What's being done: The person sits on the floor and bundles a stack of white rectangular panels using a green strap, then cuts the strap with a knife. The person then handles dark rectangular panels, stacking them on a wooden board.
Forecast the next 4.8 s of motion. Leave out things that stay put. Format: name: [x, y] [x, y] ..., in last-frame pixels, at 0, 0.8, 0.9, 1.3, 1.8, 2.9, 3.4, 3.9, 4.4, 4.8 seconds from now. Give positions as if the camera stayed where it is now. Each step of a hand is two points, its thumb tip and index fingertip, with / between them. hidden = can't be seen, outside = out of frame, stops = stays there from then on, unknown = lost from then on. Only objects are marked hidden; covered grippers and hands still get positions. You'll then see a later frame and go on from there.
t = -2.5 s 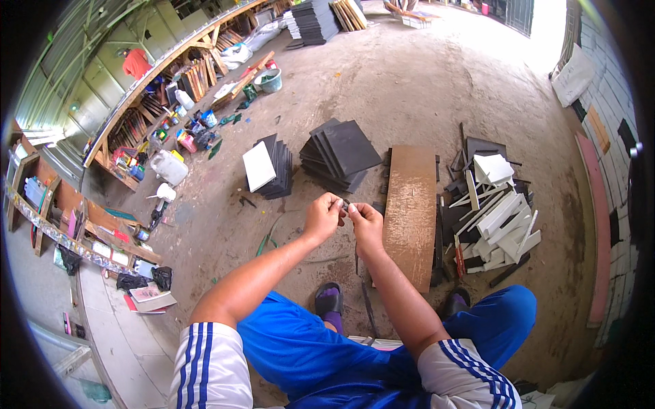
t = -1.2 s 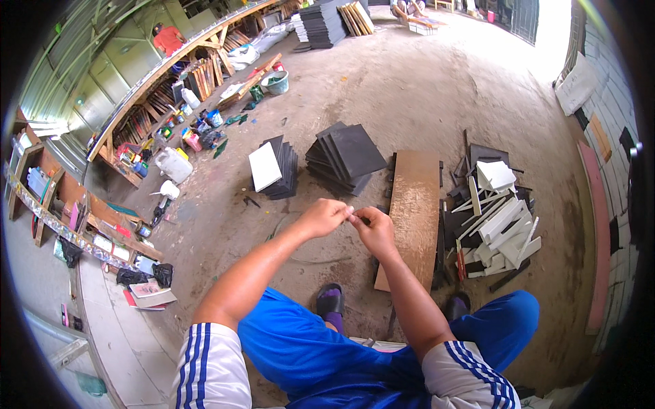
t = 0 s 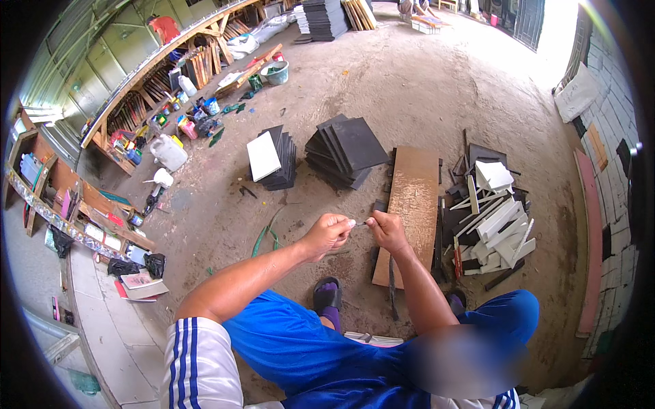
long dark grey strap: [363, 223] [372, 219] [376, 217] [386, 215] [377, 213] [381, 213] [376, 213] [382, 213] stops
left hand: [352, 219]/[342, 233] [370, 189]/[374, 199] [375, 190]/[377, 199] [387, 209]/[387, 212] [371, 194]/[374, 200] [382, 202]/[380, 202] [382, 203]/[379, 205] [379, 199]/[380, 206] [381, 208]/[380, 210] [383, 206]/[377, 210]
right hand: [366, 217]/[377, 224] [375, 221]/[375, 222] [375, 223]/[376, 222] [385, 216]/[387, 220] [380, 223]/[382, 221] [385, 211]/[387, 211] [378, 217]/[380, 215] [385, 211]/[386, 209] [382, 214]/[383, 212] [386, 212]/[391, 210]

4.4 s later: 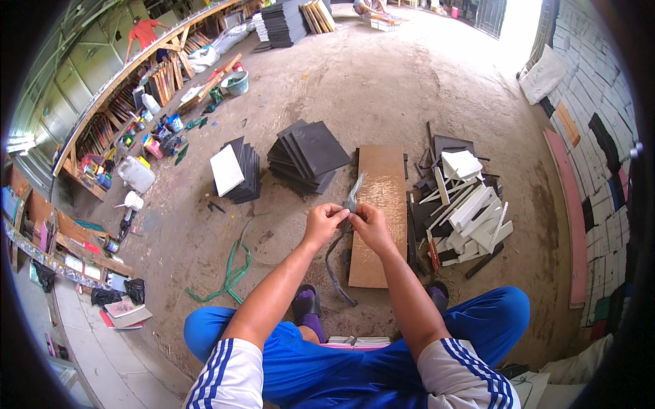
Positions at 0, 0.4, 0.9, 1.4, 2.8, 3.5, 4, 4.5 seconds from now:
long dark grey strap: [348, 215] [350, 216] [342, 210] [352, 199] [385, 230] [347, 258] [378, 241] [359, 262]
left hand: [347, 211]/[346, 213] [348, 208]/[343, 213] [311, 193]/[315, 199] [288, 197]/[279, 200] [307, 220]/[294, 222] [325, 261]/[322, 257] [317, 272]/[313, 269] [350, 240]/[351, 242]
right hand: [349, 216]/[350, 214] [352, 214]/[357, 212] [360, 192]/[356, 194] [434, 194]/[440, 195] [500, 220]/[504, 222] [361, 263]/[360, 261] [378, 250]/[372, 254] [363, 270]/[367, 274]

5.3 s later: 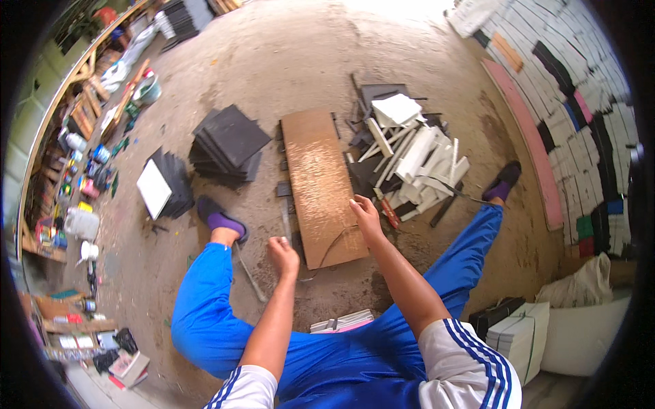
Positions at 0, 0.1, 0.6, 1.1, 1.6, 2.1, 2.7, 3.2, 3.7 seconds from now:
long dark grey strap: [338, 237] [347, 230] [356, 227] [353, 210] [329, 179] [326, 182] [324, 187] [323, 188] [325, 195]
left hand: [282, 235]/[279, 237] [275, 229]/[271, 230] [346, 211]/[345, 213] [354, 197]/[361, 201] [323, 176]/[341, 179] [330, 196]/[331, 201] [320, 200]/[323, 200] [317, 201]/[321, 208] [318, 205]/[317, 211]
right hand: [351, 201]/[354, 196] [368, 199]/[373, 196] [451, 187]/[458, 193] [437, 179]/[446, 167] [347, 206]/[345, 191] [314, 191]/[332, 166] [325, 189]/[330, 188] [329, 192]/[332, 188] [325, 202]/[326, 198]

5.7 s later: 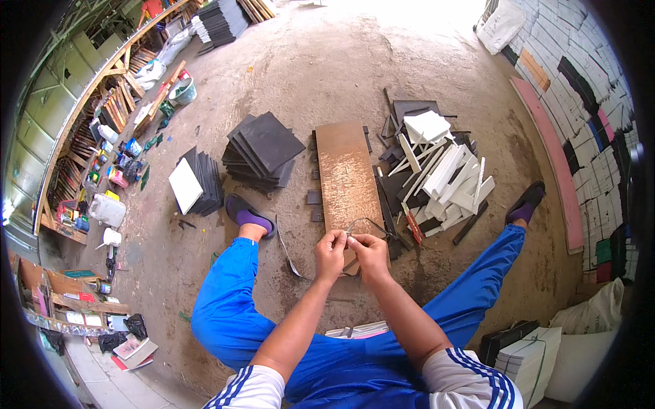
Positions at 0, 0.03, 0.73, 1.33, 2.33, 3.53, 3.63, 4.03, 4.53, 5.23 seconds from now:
long dark grey strap: [349, 235] [349, 236] [357, 230] [351, 232] [352, 226] [383, 209] [389, 214] [388, 213] [416, 182] [378, 188]
left hand: [343, 232]/[347, 235] [343, 232]/[346, 236] [353, 229]/[352, 225] [343, 226]/[345, 235] [353, 224]/[352, 239] [349, 218]/[345, 234] [343, 224]/[334, 238] [358, 226]/[348, 235] [317, 215]/[312, 224] [233, 205]/[224, 211]
right hand: [349, 238]/[347, 239] [349, 239]/[347, 239] [357, 229]/[354, 230] [355, 237]/[357, 234] [361, 232]/[364, 227] [419, 199]/[429, 208] [430, 195]/[441, 208] [412, 193]/[424, 169] [507, 149]/[518, 149] [520, 173]/[526, 174]

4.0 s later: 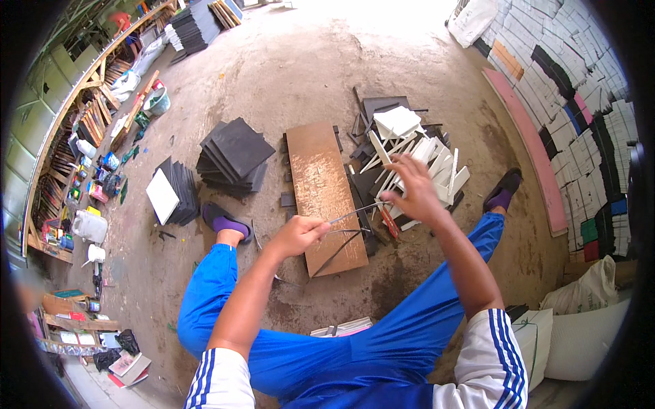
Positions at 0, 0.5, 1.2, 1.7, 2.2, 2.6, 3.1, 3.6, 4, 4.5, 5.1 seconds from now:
long dark grey strap: [354, 212] [382, 179] [346, 188] [323, 202] [314, 216] [298, 220] [298, 220] [298, 220] [298, 220] [300, 220] [271, 212]
dark rectangular panel: [243, 147] [243, 147] [243, 147] [243, 147] [243, 147] [243, 147] [244, 149] [304, 163] [332, 214] [327, 216] [327, 216]
left hand: [329, 227]/[321, 237] [289, 219]/[285, 228] [208, 216]/[200, 222] [230, 239]/[217, 221] [311, 242]/[309, 229] [284, 224]/[276, 216] [237, 182]/[232, 181] [239, 190]/[237, 191] [310, 240]/[304, 230] [301, 237]/[300, 233] [265, 212]/[263, 214]
right hand: [381, 191]/[391, 166] [477, 139]/[488, 138] [494, 162]/[500, 163] [414, 208]/[418, 201] [333, 233]/[329, 212] [309, 211]/[313, 199] [269, 155]/[278, 153] [334, 182]/[333, 180] [359, 234]/[362, 230] [361, 218]/[358, 203] [316, 204]/[318, 192]

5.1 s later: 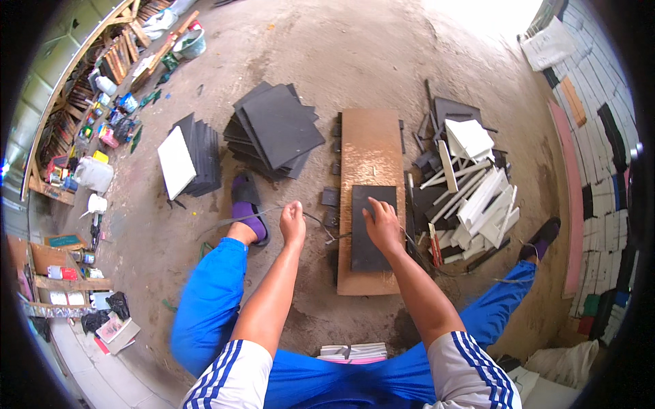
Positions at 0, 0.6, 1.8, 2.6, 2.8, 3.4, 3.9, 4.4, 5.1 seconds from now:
dark rectangular panel: [283, 126] [286, 124] [378, 228] [379, 218] [379, 218] hidden hidden hidden hidden
dark rectangular panel: hidden hidden [280, 124] [280, 124] [279, 129] [378, 229] stops
left hand: [301, 204]/[296, 204] [273, 169]/[274, 172] [361, 255]/[352, 246] [276, 166]/[266, 166] [279, 169]/[276, 164] [359, 252]/[351, 239] [360, 257]/[352, 245] [362, 253]/[352, 243] [355, 244]/[345, 235]
right hand: [365, 213]/[371, 199] [331, 150]/[335, 147] [394, 244]/[406, 230] [315, 158]/[329, 142] [318, 153]/[332, 144] [392, 233]/[407, 221] [391, 239]/[405, 229] [391, 235]/[404, 228] [390, 228]/[406, 218]

